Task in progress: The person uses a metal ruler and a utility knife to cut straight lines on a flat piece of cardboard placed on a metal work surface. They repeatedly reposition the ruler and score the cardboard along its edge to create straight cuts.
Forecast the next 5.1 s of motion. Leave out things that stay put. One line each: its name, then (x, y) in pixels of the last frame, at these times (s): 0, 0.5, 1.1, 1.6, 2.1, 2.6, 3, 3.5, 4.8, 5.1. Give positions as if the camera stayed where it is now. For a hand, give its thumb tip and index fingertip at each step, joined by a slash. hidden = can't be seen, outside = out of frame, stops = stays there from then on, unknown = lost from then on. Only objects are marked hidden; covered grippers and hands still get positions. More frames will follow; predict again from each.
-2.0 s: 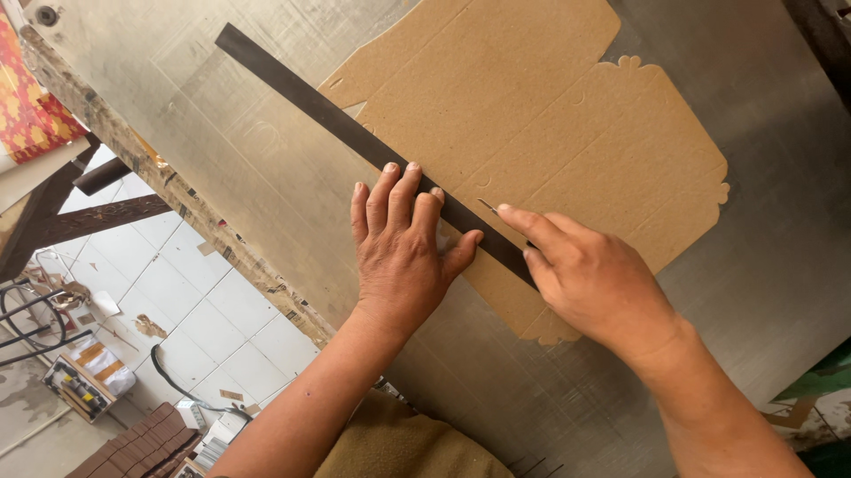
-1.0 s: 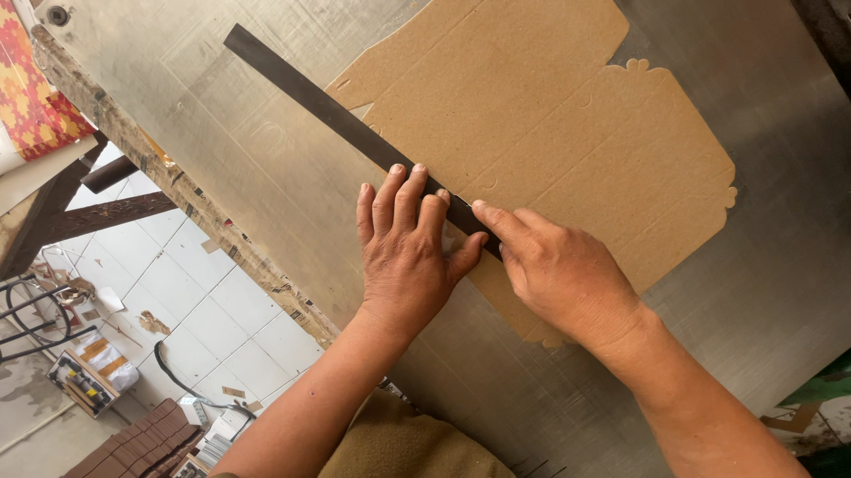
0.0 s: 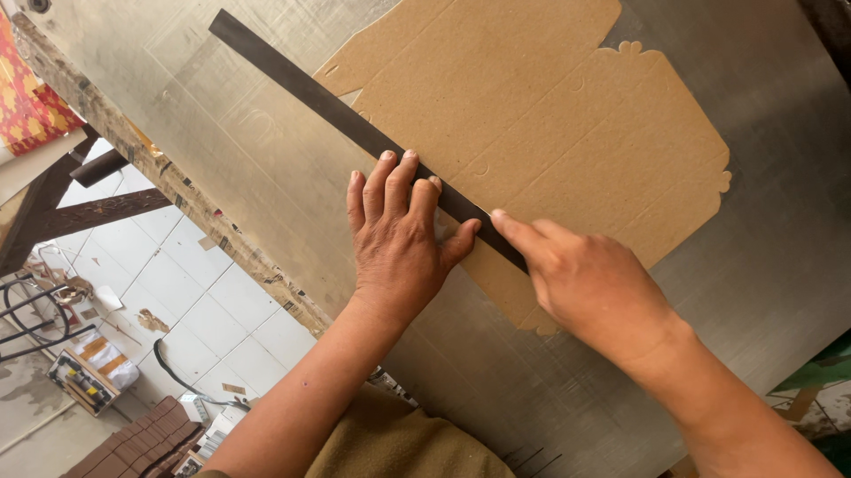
yellow utility knife: (488, 205) (503, 212) (464, 192) (463, 192) hidden hidden hidden hidden (652, 336) (653, 336)
right hand: (538, 262)/(497, 216) (546, 257)/(510, 218) (507, 236)/(477, 195) (507, 235)/(478, 195) (499, 232)/(472, 195) (544, 262)/(506, 224) (552, 268)/(514, 231) (545, 266)/(514, 232) (621, 351)/(632, 333) (621, 351)/(633, 334)

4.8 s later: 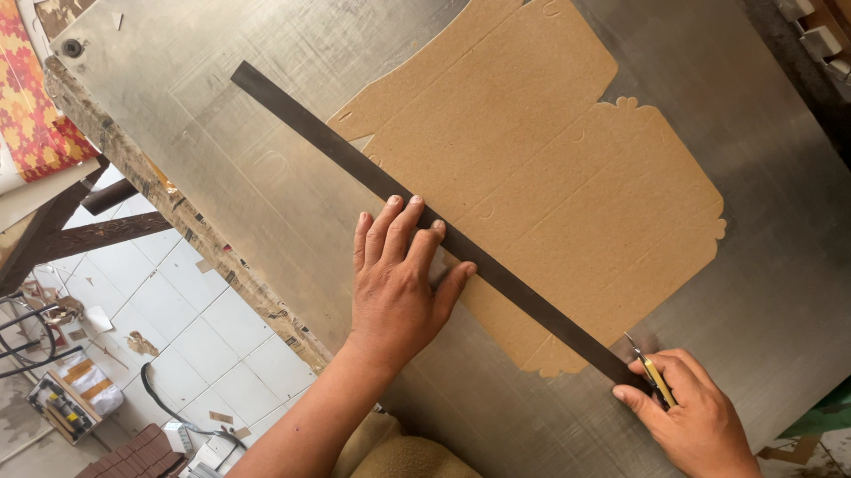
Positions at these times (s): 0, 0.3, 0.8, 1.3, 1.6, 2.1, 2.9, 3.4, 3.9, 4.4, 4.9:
yellow utility knife: (654, 377) (655, 377) (652, 377) (651, 377) (649, 377) (648, 376) (648, 375) (649, 364) (479, 234) (471, 233) (493, 251)
left hand: (472, 264)/(440, 233) (471, 263)/(441, 233) (473, 262)/(440, 233) (472, 263)/(441, 233) (473, 262)/(442, 233) (472, 261)/(442, 233) (472, 261)/(445, 239) (486, 270)/(444, 254) stops
right hand: (623, 391)/(634, 373) (623, 391)/(635, 374) (621, 392)/(634, 375) (621, 393)/(634, 374) (622, 393)/(633, 374) (621, 393)/(633, 374) (622, 391)/(633, 374) (634, 377)/(623, 335) (512, 284)/(488, 230) (503, 281)/(480, 232) (537, 305)/(506, 255)

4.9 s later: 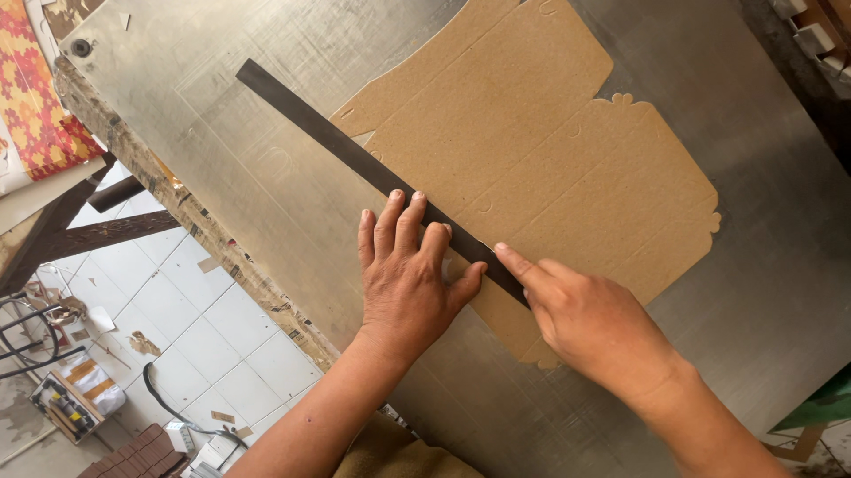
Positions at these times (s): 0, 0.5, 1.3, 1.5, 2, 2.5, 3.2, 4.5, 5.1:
yellow utility knife: (489, 247) (511, 264) (468, 230) (467, 229) hidden hidden hidden hidden hidden
right hand: (532, 299)/(502, 251) (547, 310)/(518, 263) (505, 277)/(478, 227) (502, 276)/(478, 227) (500, 274)/(474, 227) (539, 298)/(505, 255) (549, 307)/(515, 263) (502, 275)/(474, 227) (550, 305)/(514, 260)

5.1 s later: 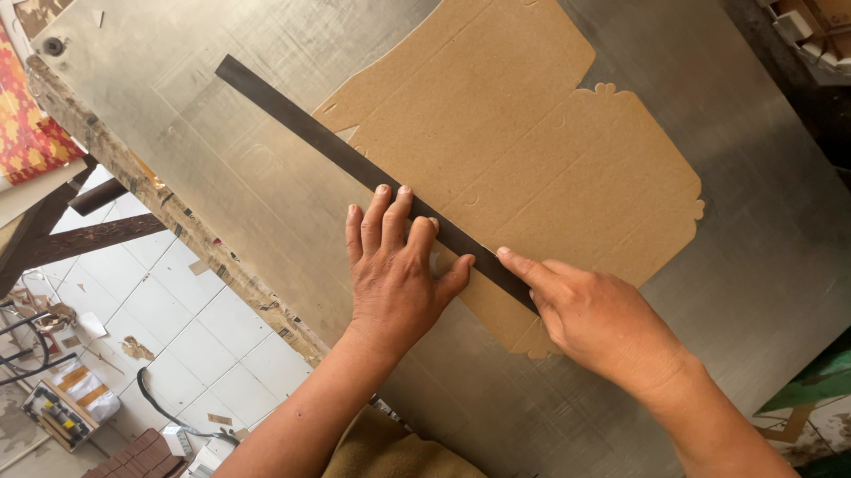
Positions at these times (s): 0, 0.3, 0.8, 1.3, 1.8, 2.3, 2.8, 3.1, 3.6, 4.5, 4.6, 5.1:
long dark metal ruler: (431, 224) (430, 220) (380, 271) (381, 265) (383, 269) (385, 276) (383, 272) (382, 277) (372, 273) (388, 264) (387, 263) (362, 272)
yellow utility knife: hidden (524, 272) (582, 387) (560, 409) (561, 409) (563, 410) (561, 409) (562, 413) (558, 409) (561, 402) (562, 401) (509, 429)
left hand: (469, 256)/(427, 237) (468, 257)/(428, 236) (402, 309)/(378, 292) (388, 301)/(369, 278) (388, 300)/(371, 279) (388, 298)/(380, 280) (387, 304)/(380, 288) (388, 309)/(382, 290) (390, 303)/(386, 288) (396, 324)/(383, 293) (398, 321)/(384, 291) (361, 304)/(355, 279)
right hand: (538, 295)/(501, 251) (536, 303)/(518, 243) (566, 400)/(580, 385) (559, 398)/(565, 389) (558, 398)/(567, 389) (555, 399)/(568, 388) (556, 400)/(567, 388) (554, 403)/(567, 389) (553, 399)/(567, 388) (556, 395)/(569, 384) (555, 395)/(569, 384) (502, 429)/(516, 413)

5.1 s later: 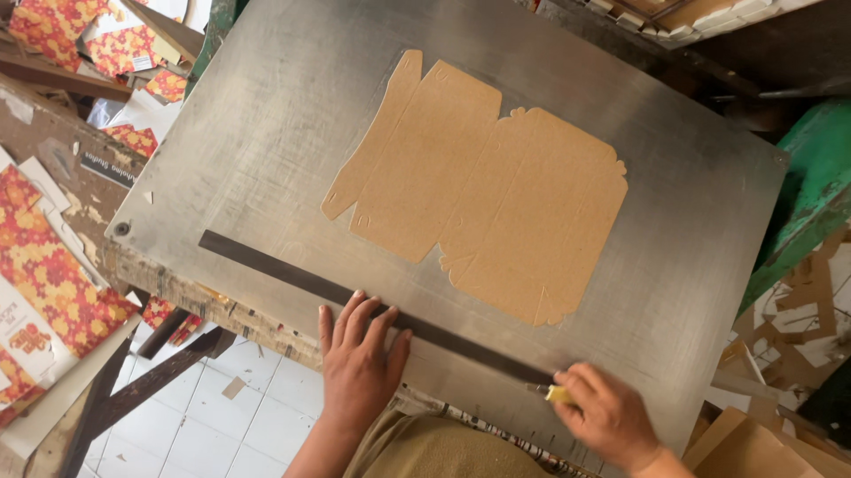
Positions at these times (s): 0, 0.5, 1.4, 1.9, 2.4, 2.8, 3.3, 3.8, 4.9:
long dark metal ruler: (392, 316) (375, 315) stops
yellow utility knife: (560, 394) (492, 359) (492, 351) (449, 326) (484, 329) (483, 281) (469, 254) (481, 250) (471, 257)
left hand: (405, 330)/(394, 313) (389, 317)/(375, 311) (403, 317)/(408, 299) (422, 317)/(429, 304) (337, 283)/(337, 258) (384, 183)/(417, 177) (384, 178)/(415, 178) (406, 196)/(435, 187) (414, 198)/(440, 190)
right hand: (554, 396)/(559, 379) (487, 355)/(506, 321) (492, 338)/(515, 312) (444, 323)/(469, 286) (475, 338)/(491, 306) (478, 303)/(484, 256) (480, 269)/(453, 233) (487, 265)/(464, 228) (476, 268)/(451, 243)

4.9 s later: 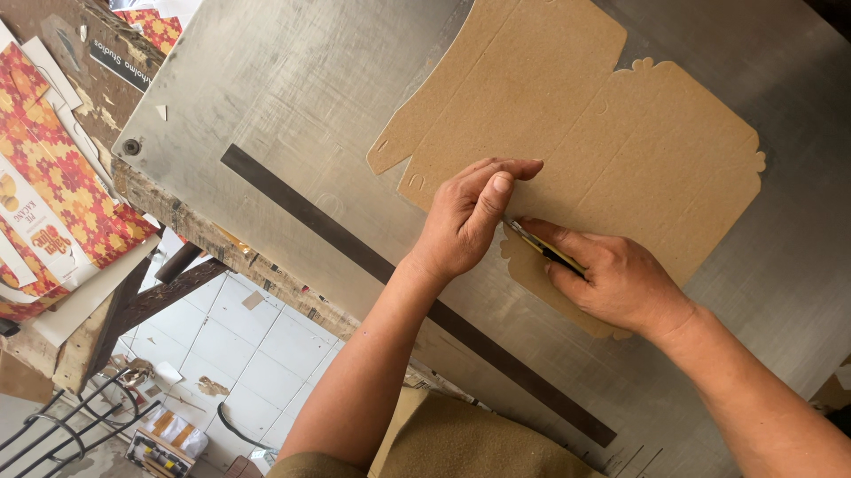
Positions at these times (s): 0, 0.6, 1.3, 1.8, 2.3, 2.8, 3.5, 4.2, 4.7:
yellow utility knife: (549, 251) (548, 250) (530, 228) (554, 250) (522, 231) (515, 227) (514, 225) (513, 225) hidden
left hand: (505, 176)/(537, 166) (506, 174)/(537, 164) (503, 173)/(535, 163) (491, 162)/(527, 155) (471, 140)/(510, 142) stops
right hand: (553, 266)/(527, 229) (552, 266)/(531, 237) (557, 258)/(535, 239) (562, 269)/(535, 224) (529, 251)/(499, 204) (521, 243)/(486, 199) (525, 238)/(484, 195) stops

